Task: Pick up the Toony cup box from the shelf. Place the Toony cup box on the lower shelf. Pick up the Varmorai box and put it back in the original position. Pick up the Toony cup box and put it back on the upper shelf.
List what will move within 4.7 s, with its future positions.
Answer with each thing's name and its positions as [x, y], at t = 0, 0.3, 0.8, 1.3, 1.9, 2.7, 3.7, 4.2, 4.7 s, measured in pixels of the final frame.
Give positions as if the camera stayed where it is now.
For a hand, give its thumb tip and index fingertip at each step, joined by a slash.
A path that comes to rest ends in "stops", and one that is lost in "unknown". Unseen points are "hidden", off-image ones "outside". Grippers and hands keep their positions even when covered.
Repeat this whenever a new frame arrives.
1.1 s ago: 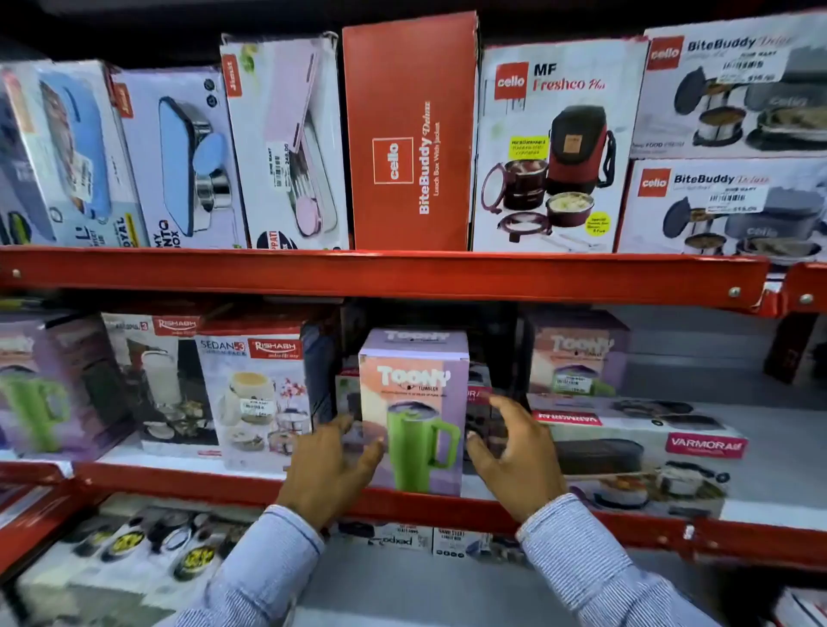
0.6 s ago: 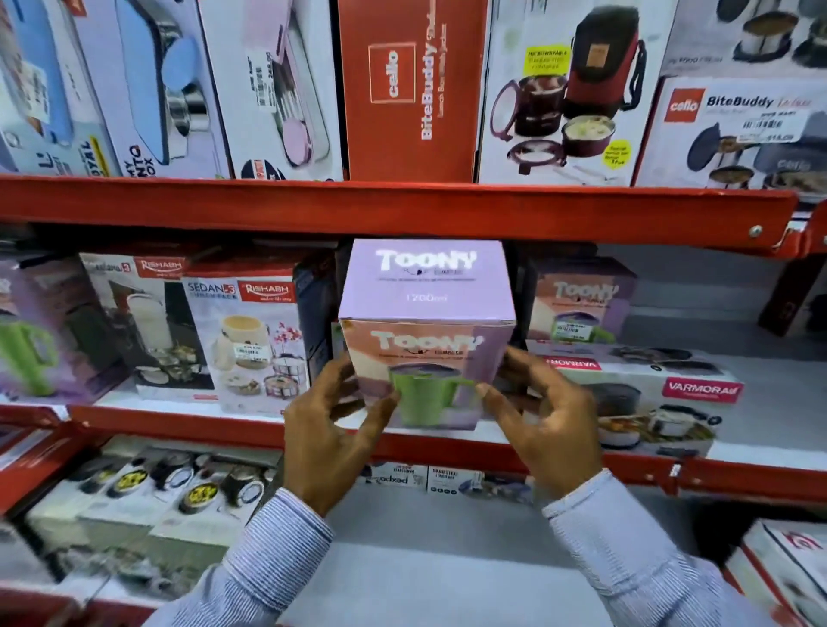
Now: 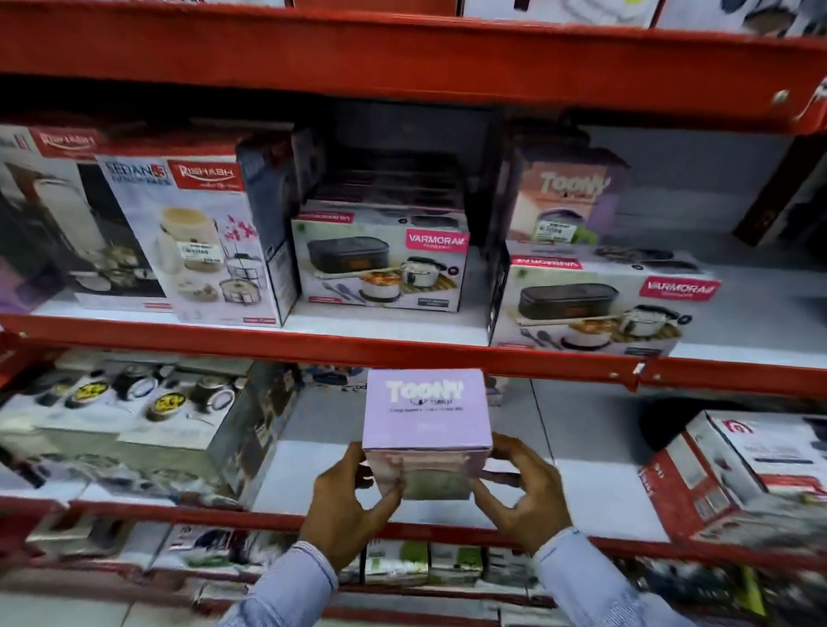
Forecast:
purple Toony tumbler box: [426, 437] [434, 459] [443, 447] [443, 447] [443, 447] [443, 447] [443, 447] [448, 451] [629, 292]
Varmora lunch box carton: [601, 300] [601, 300] [601, 300] [601, 300] [576, 229] [375, 285] stops
left hand: [407, 487]/[390, 457] [399, 493]/[396, 463] [429, 410]/[420, 351] [540, 338]/[493, 274] [479, 268]/[458, 216] [308, 326]/[287, 282] [402, 508]/[377, 452] [418, 484]/[401, 436] [574, 347]/[526, 288]
right hand: [472, 479]/[477, 437] [463, 481]/[468, 451] [538, 415]/[552, 368] [646, 328]/[723, 287] [691, 274]/[711, 231] [453, 327]/[469, 283] [481, 503]/[479, 446] [486, 467]/[494, 423] [670, 356]/[682, 314]

